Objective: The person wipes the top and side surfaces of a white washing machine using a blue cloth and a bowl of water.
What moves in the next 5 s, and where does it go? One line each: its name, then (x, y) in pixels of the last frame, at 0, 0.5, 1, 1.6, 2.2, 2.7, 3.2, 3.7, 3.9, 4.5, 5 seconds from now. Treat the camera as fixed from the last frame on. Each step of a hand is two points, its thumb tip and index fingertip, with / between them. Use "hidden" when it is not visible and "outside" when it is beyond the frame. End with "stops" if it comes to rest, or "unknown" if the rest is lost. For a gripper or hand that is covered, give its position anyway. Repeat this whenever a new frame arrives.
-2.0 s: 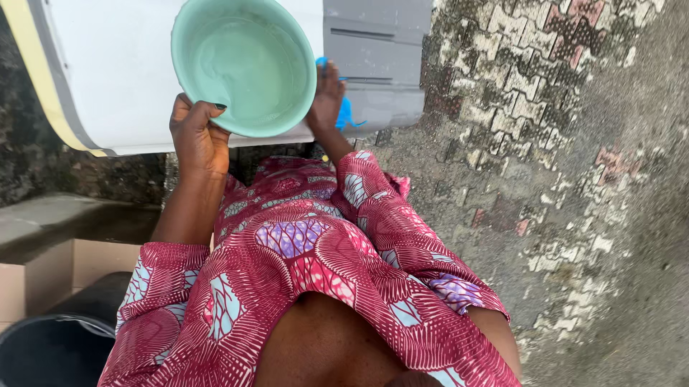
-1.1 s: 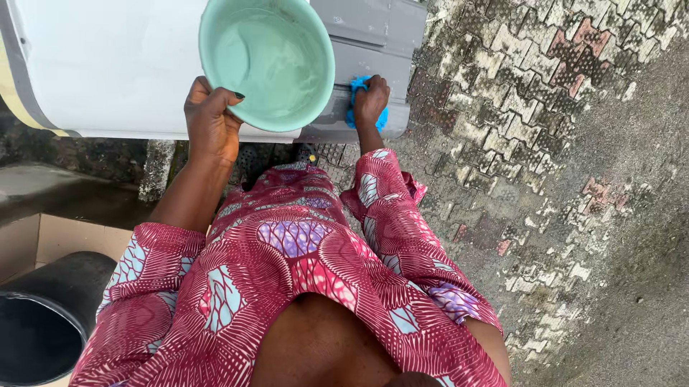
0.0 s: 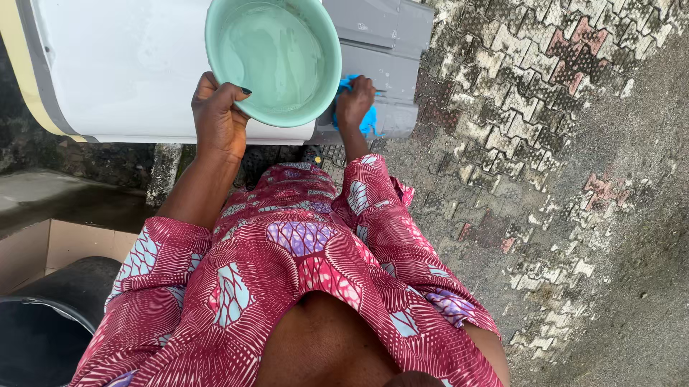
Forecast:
mint green plastic bowl: (273, 57) (250, 60) (265, 58) (289, 54) (284, 35) (299, 22) (305, 15) (302, 15) (307, 3) outside outside
blue cloth: (361, 108) (359, 102) (353, 101) (352, 78) (356, 48) (357, 54) (340, 88) (358, 56) (365, 31) outside (363, 16)
left hand: (241, 90)/(227, 87) (213, 94)/(199, 90) (235, 89)/(219, 87) (271, 91)/(255, 92) (262, 76)/(247, 76) (273, 58)/(258, 59) (277, 52)/(262, 52) (280, 57)/(263, 60) (291, 43)/(276, 46) (274, 30)/(259, 29) (271, 29)/(256, 24)
right hand: (347, 86)/(351, 83) (346, 89)/(358, 84) (328, 109)/(330, 91) (320, 90)/(321, 67) (352, 47)/(353, 38) (352, 48)/(356, 45) (336, 51)/(340, 40) (324, 46)/(343, 24) (325, 52)/(342, 20) (346, 2)/outside (326, 25)/outside

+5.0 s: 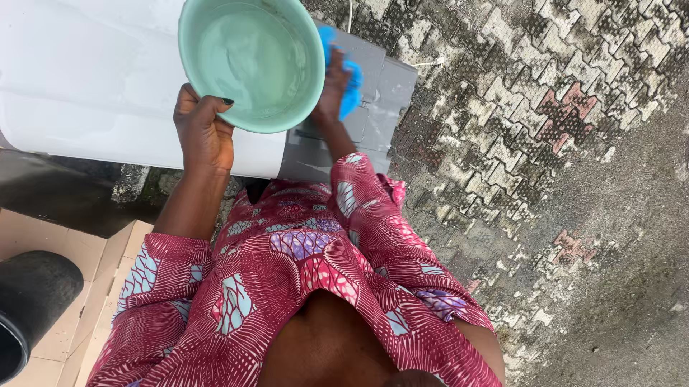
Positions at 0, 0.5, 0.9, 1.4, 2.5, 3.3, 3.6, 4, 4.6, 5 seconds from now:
mint green plastic bowl: (252, 60) (242, 78) (197, 88) (166, 105) (291, 119) (329, 110) (330, 109) (337, 103) (340, 95) (330, 90)
blue cloth: (342, 73) (282, 139) (320, 122) (307, 129) (348, 163) (380, 138) (381, 127) (390, 113) (392, 86) (386, 92)
left hand: (224, 101)/(208, 95) (213, 115)/(194, 115) (170, 130)/(151, 127) (132, 136)/(111, 133) (249, 148)/(237, 136) (290, 138)/(281, 129) (292, 138)/(280, 131) (299, 137)/(290, 130) (306, 130)/(298, 119) (297, 125)/(286, 118)
right hand: (304, 76)/(332, 49) (235, 110)/(240, 86) (291, 128)/(311, 110) (278, 135)/(297, 116) (308, 158)/(320, 141) (353, 138)/(372, 122) (351, 127)/(374, 109) (355, 110)/(383, 91) (366, 84)/(385, 64) (352, 97)/(379, 78)

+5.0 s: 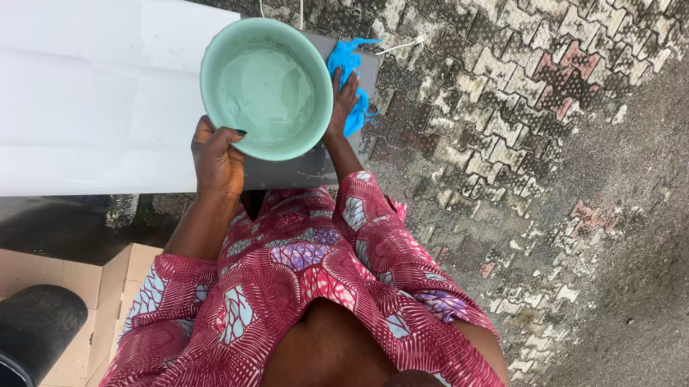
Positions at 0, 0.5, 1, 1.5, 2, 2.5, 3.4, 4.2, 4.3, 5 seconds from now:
mint green plastic bowl: (266, 89) (261, 97) (267, 111) (255, 127) (251, 133) (241, 143) (281, 162) (286, 154) (280, 159) (195, 177)
blue cloth: (350, 81) (344, 54) (348, 133) (342, 135) (342, 131) (334, 149) (343, 174) (357, 152) (356, 142) (301, 122)
left hand: (236, 131)/(222, 125) (230, 141)/(219, 134) (234, 153)/(220, 149) (225, 167)/(213, 162) (220, 173)/(208, 168) (207, 180)/(191, 175) (240, 187)/(227, 183) (250, 186)/(238, 184) (244, 193)/(232, 192) (178, 214)/(161, 218)
right hand: (315, 91)/(340, 67) (319, 55)/(335, 32) (313, 123)/(328, 105) (311, 138)/(322, 118) (311, 133)/(327, 116) (314, 161)/(321, 144) (309, 162)/(327, 150) (319, 156)/(338, 139) (340, 143)/(348, 132) (281, 153)/(290, 133)

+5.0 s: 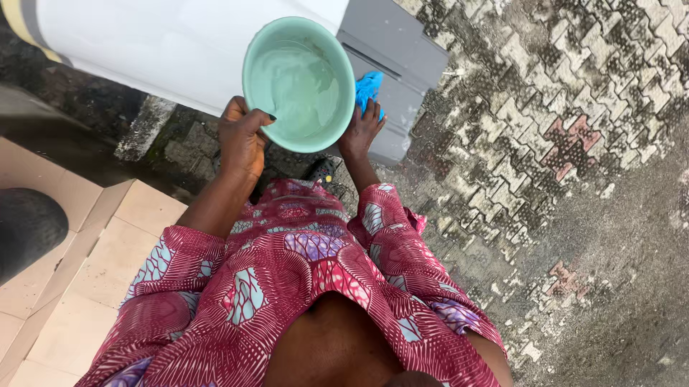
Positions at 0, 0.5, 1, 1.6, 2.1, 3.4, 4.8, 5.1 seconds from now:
mint green plastic bowl: (298, 84) (209, 61) (201, 68) (89, 46) outside outside outside outside
blue cloth: (369, 91) (322, 77) (301, 76) (221, 45) (149, 2) outside outside outside
left hand: (267, 115)/(252, 112) (186, 97)/(167, 97) (185, 107)/(170, 111) (104, 85)/(86, 95) outside outside outside outside
right hand: (340, 116)/(356, 99) (300, 96)/(315, 79) (284, 116)/(278, 95) (215, 90)/(205, 53) (135, 36)/outside (132, 9)/outside outside outside

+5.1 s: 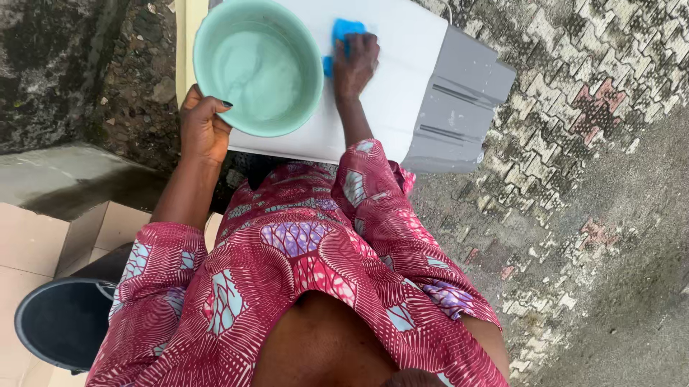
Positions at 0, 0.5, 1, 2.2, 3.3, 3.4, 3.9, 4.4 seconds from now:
mint green plastic bowl: (258, 68) (265, 56) (267, 57) (258, 66) (210, 4) outside outside outside
blue cloth: (344, 40) (368, 52) (387, 63) (373, 46) outside outside outside outside
left hand: (222, 103)/(214, 93) (229, 88)/(224, 73) (231, 88)/(222, 80) (222, 104)/(215, 83) (178, 57)/(164, 39) (177, 46)/(164, 23) (176, 12)/outside (172, 20)/outside
right hand: (336, 45)/(343, 41) (366, 54)/(375, 53) (384, 63)/(387, 64) (365, 46)/(377, 41) (287, 12)/outside (270, 16)/outside outside outside

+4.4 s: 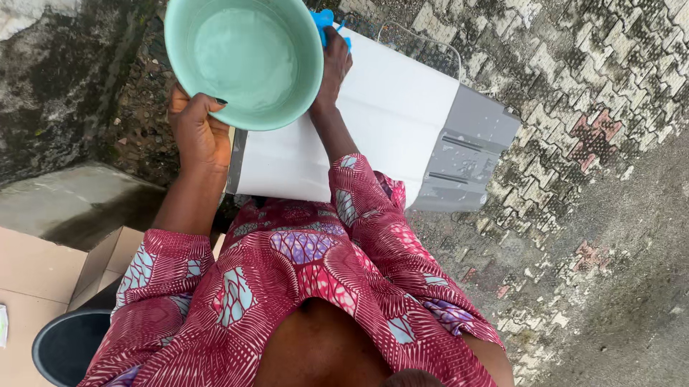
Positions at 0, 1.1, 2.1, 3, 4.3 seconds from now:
mint green plastic bowl: (243, 52) (262, 118) (274, 143) (196, 158) (121, 152)
blue cloth: (327, 26) (346, 100) (335, 142) (291, 130) (248, 85)
left hand: (214, 104)/(202, 81) (231, 160)/(220, 145) (243, 173)/(231, 160) (176, 205)/(160, 194) (105, 200)/(86, 185)
right hand: (314, 51)/(323, 35) (313, 122)/(332, 99) (294, 159)/(310, 139) (251, 155)/(258, 132) (236, 111)/(239, 83)

